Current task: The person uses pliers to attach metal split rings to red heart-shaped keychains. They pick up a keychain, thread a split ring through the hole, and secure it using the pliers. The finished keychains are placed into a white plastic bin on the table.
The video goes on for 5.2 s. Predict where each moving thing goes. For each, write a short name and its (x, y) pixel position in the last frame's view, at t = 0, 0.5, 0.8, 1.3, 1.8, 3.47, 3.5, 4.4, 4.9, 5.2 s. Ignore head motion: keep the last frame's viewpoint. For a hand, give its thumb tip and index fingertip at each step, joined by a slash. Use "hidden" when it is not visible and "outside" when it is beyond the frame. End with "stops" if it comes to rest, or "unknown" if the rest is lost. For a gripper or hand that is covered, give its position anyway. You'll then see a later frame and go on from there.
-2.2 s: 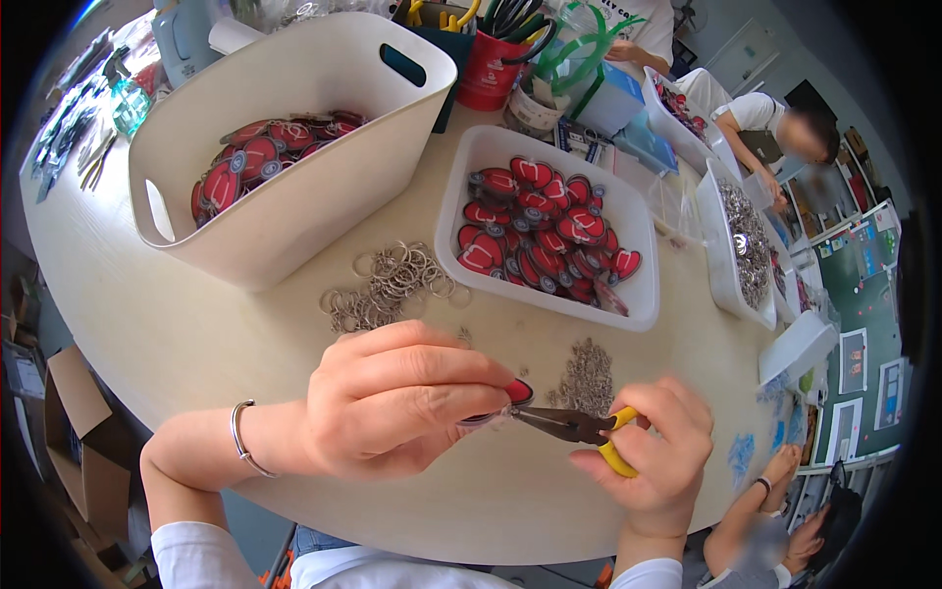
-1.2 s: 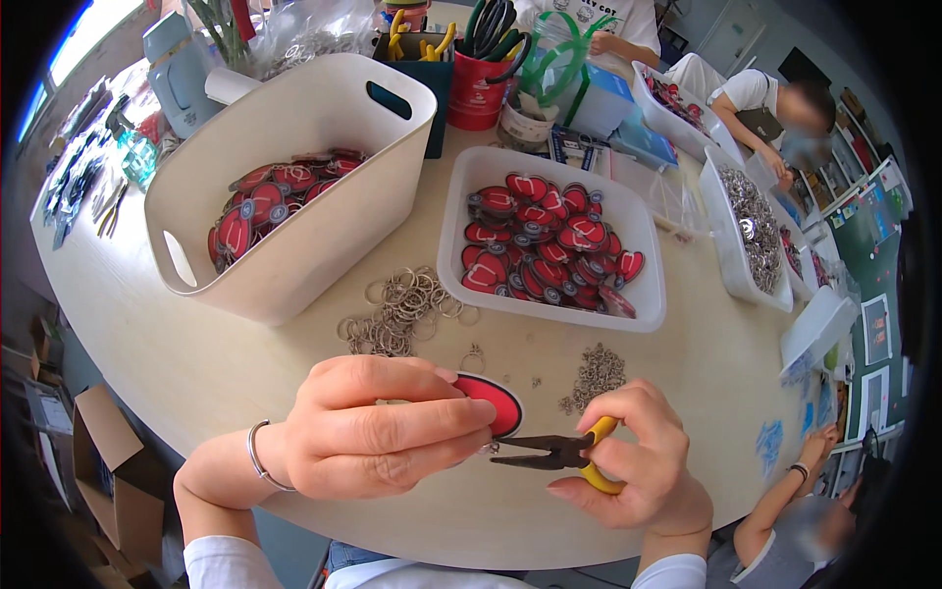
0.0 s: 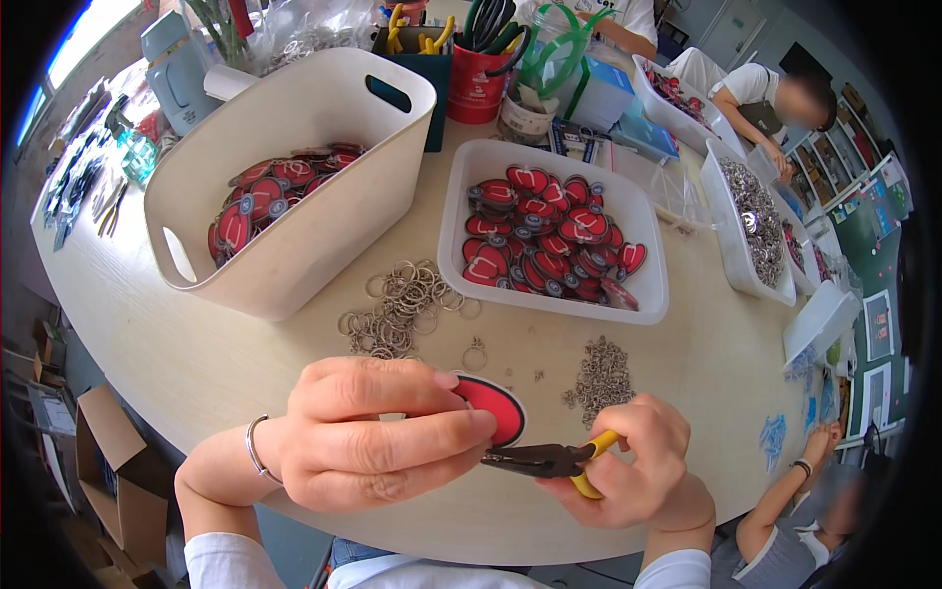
yellow-handled pliers: (565, 461) (582, 458) (570, 458) (561, 466) (553, 468) (649, 252) (646, 254) (609, 307) (651, 267) (608, 292)
red heart-shaped keychain: (483, 412) (479, 404) (482, 402) (479, 410) (481, 415) (203, 162) (211, 161) hidden hidden hidden
red heart-shaped keychain: hidden hidden hidden hidden hidden hidden hidden (555, 357) (495, 344) (484, 328)
red heart-shaped keychain: hidden hidden hidden hidden hidden hidden hidden hidden (600, 298) (596, 265)
left hand: (449, 429)/(463, 441) (444, 417)/(462, 432) (455, 412)/(468, 420) (436, 427)/(459, 442) (453, 434)/(468, 443) (219, 169)/(208, 153) (219, 175)/(209, 161) (532, 373)/(532, 349) (495, 353)/(496, 348) (485, 338)/(487, 334)
right hand: (543, 472)/(595, 473) (559, 471)/(612, 472) (546, 469)/(598, 481) (524, 502)/(585, 483) (514, 500)/(567, 485) (617, 288)/(638, 285) (617, 289)/(638, 286) (572, 347)/(586, 337) (609, 288)/(613, 296) (576, 300)/(599, 303)

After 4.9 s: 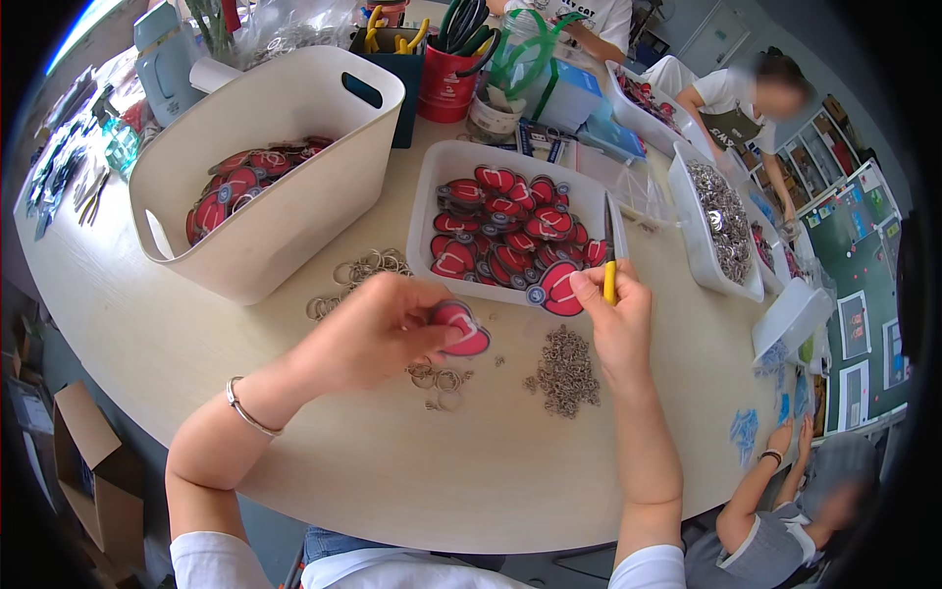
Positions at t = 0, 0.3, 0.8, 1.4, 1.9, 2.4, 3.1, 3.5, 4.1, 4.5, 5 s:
yellow-handled pliers: (609, 259) (567, 283) (484, 343) (583, 317) (543, 327) (527, 337) (492, 347) (443, 389) (608, 334) (641, 333) (646, 340)
red heart-shaped keychain: (458, 330) (446, 313) (431, 299) (464, 342) (466, 367) (477, 381) (397, 274) (418, 304) (480, 403) (483, 406) (489, 405)
red heart-shaped keychain: (559, 289) (555, 257) hidden hidden hidden hidden hidden hidden hidden hidden hidden
metal split ring with chain: hidden hidden hidden hidden hidden hidden hidden hidden (542, 384) (554, 404) (565, 412)
small metal jump ring: hidden hidden hidden (533, 365) (504, 372) (502, 376) (436, 268) (457, 299) (514, 418) (520, 413) (527, 412)
left hand: (457, 337)/(458, 334) (447, 322)/(449, 319) (429, 314)/(431, 298) (465, 360)/(481, 340) (479, 380)/(490, 366) (473, 385)/(481, 371) (410, 293)/(408, 264) (422, 312)/(420, 289) (499, 426)/(499, 417) (503, 425)/(512, 414) (509, 425)/(515, 413)
right hand: (568, 279)/(573, 287) (536, 290)/(559, 294) (483, 359)/(496, 355) (529, 364)/(542, 356) (510, 375)/(522, 366) (507, 383)/(521, 371) (475, 392)/(485, 381) (455, 415)/(465, 398) (548, 386)/(567, 374) (555, 409)/(576, 391) (559, 418)/(583, 395)

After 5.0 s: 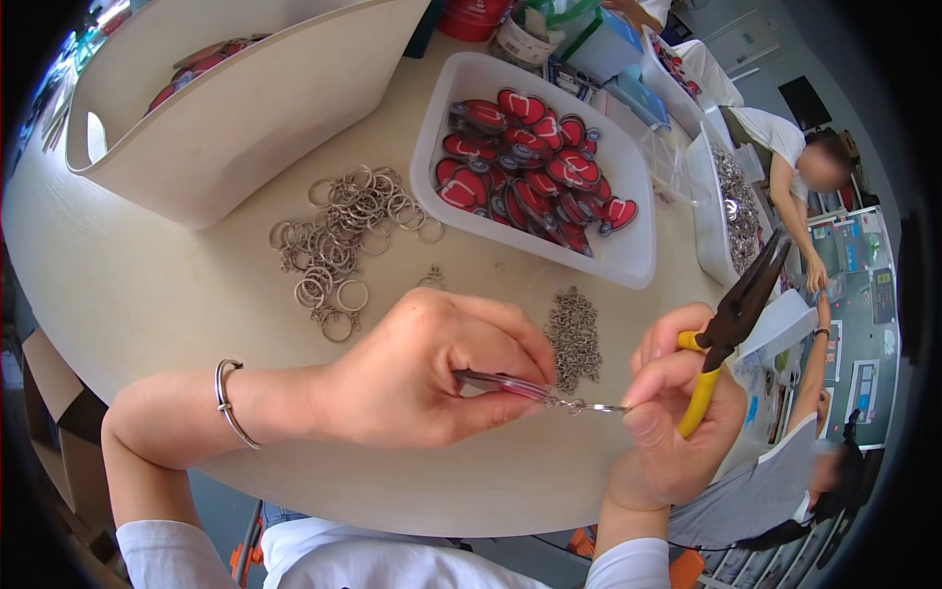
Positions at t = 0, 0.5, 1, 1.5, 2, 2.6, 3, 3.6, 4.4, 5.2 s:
yellow-handled pliers: (721, 337) (737, 339) (621, 397) (597, 393) (573, 404) (565, 420) (560, 422) (553, 437) (553, 412) (539, 415)
red heart-shaped keychain: (502, 384) (504, 383) (488, 379) (483, 352) (459, 379) (458, 405) (451, 412) (444, 424) (448, 393) (447, 393)
small metal jump ring: (551, 399) (555, 396) (539, 371) (512, 370) (520, 384) (521, 425) (488, 415) (478, 427) (508, 401) hidden
left hand: (525, 412)/(536, 398) (525, 408)/(533, 393) (449, 344)/(505, 336) (447, 340)/(507, 347) (402, 368)/(478, 376) (416, 390)/(482, 408) (411, 390)/(475, 411) (432, 400)/(463, 448) (419, 362)/(477, 395) (422, 357)/(468, 393)
right hand: (611, 423)/(625, 388) (626, 426)/(640, 392) (572, 449)/(638, 412) (569, 418)/(633, 417) (527, 425)/(585, 425) (521, 448)/(580, 443) (515, 441)/(577, 441) (514, 448)/(575, 457) (505, 451)/(572, 439) (510, 431)/(565, 441)

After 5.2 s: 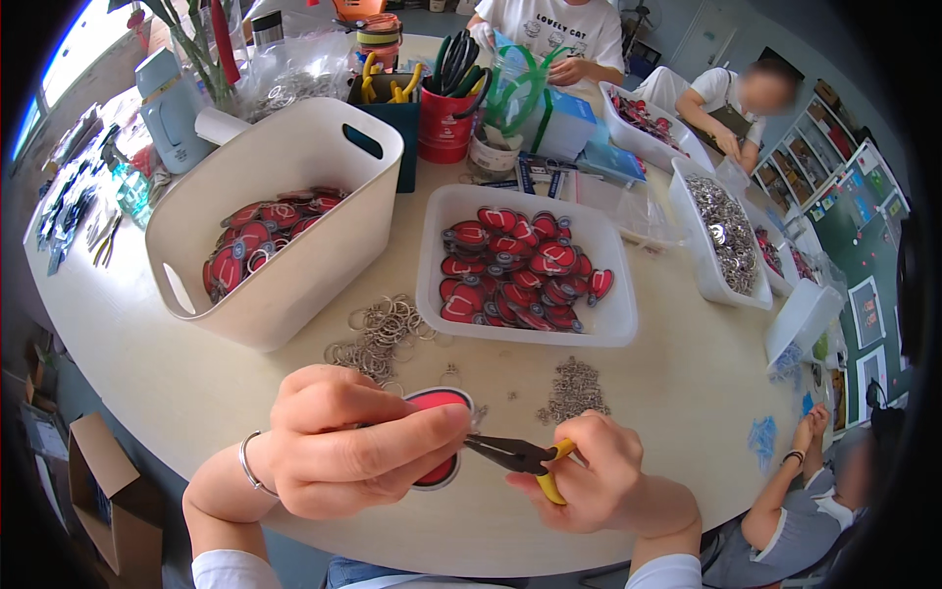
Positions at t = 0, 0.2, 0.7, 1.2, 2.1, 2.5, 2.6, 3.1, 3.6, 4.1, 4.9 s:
yellow-handled pliers: (531, 458) (522, 437) (547, 294) (615, 286) (556, 375) (549, 371) (550, 369) (549, 375) (541, 374) (514, 401) (510, 400)
red heart-shaped keychain: (437, 437) (429, 415) (205, 216) hidden hidden hidden hidden hidden hidden hidden hidden
red heart-shaped keychain: hidden hidden hidden (547, 313) (455, 434) (471, 444) (479, 445) (477, 442) stops
left hand: (424, 420)/(446, 435) (405, 403)/(432, 410) (213, 225)/(205, 215) (459, 344)/(455, 291) (448, 450)/(464, 438) (467, 455)/(483, 448) (473, 456)/(493, 446) (477, 456)/(509, 440) (487, 436)/(499, 431) (495, 433)/(499, 431) (499, 435)/(492, 440)
right hand: (511, 472)/(556, 474) (508, 471)/(545, 456) (523, 335)/(545, 319) (570, 307)/(574, 312) (566, 394)/(567, 390) (558, 392)/(563, 386) (557, 392)/(563, 384) (569, 394)/(568, 390) (537, 408)/(544, 396) (515, 426)/(528, 416) (518, 426)/(530, 415)

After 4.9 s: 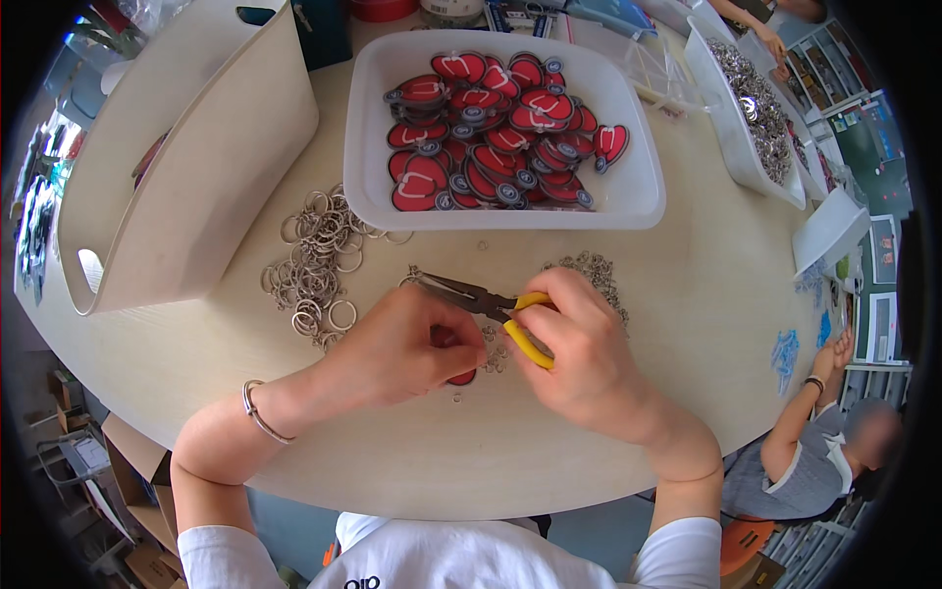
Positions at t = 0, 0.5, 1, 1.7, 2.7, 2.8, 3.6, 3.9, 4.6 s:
yellow-handled pliers: (497, 308) (573, 274) (544, 294) (560, 295) (502, 256) (504, 258) (659, 276) (668, 287) (684, 317)
red heart-shaped keychain: (455, 358) (473, 341) (468, 351) (466, 355) (394, 315) (397, 316) (479, 387) (483, 394) (482, 395)
metal split ring with chain: hidden hidden hidden hidden hidden hidden (568, 357) (567, 373) (578, 397)
small metal jump ring: hidden (526, 329) (509, 353) (503, 343) (454, 310) (460, 311) (523, 389) (528, 396) (536, 395)
left hand: (485, 358)/(478, 362) (493, 355)/(503, 321) (485, 367)/(489, 345) (472, 350)/(484, 336) (422, 329)/(414, 295) (430, 334)/(425, 303) (498, 404)/(511, 384) (508, 412)/(521, 390) (506, 411)/(520, 392)
right hand: (510, 343)/(525, 328) (527, 336)/(537, 329) (515, 356)/(525, 350) (509, 340)/(524, 333) (498, 315)/(516, 282) (500, 315)/(519, 284) (570, 356)/(584, 347) (568, 376)/(584, 363) (566, 411)/(585, 382)

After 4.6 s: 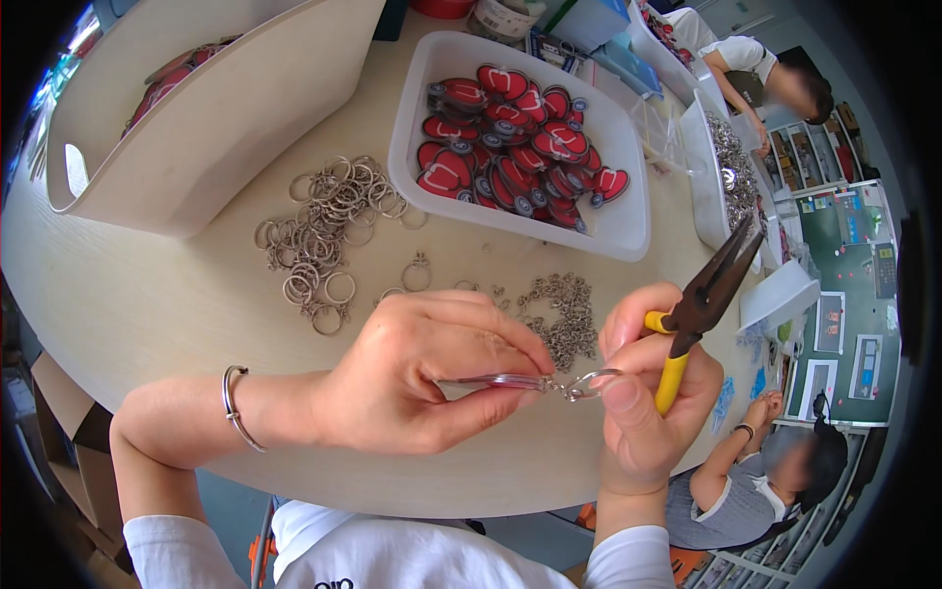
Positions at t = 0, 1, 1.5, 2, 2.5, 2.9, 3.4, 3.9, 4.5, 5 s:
yellow-handled pliers: (689, 321) (603, 381) (591, 391) (555, 401) (542, 422) (532, 428) (524, 442) (509, 437) (508, 425) (517, 425)
red heart-shaped keychain: (495, 381) (479, 380) (482, 363) (463, 391) (455, 410) (452, 422) (455, 436) (427, 419) (413, 398) (411, 395)
small metal jump ring: (546, 384) (522, 380) (513, 366) (501, 402) (490, 435) (466, 436) (463, 449) (449, 445) (441, 424) (440, 421)
left hand: (514, 398)/(533, 380) (429, 357)/(505, 353) (441, 348)/(507, 339) (410, 377)/(481, 380) (426, 399)/(487, 400) (429, 414)/(480, 417) (439, 417)/(482, 434) (398, 401)/(447, 428) (386, 392)/(437, 408) unknown
right hand: (593, 391)/(600, 372) (564, 434)/(624, 402) (551, 421)/(618, 419) (490, 438)/(553, 421) (503, 471)/(550, 439) (491, 471)/(544, 447) (483, 466)/(539, 453) (490, 446)/(527, 449) (491, 432)/(506, 409) (490, 433)/(513, 399)

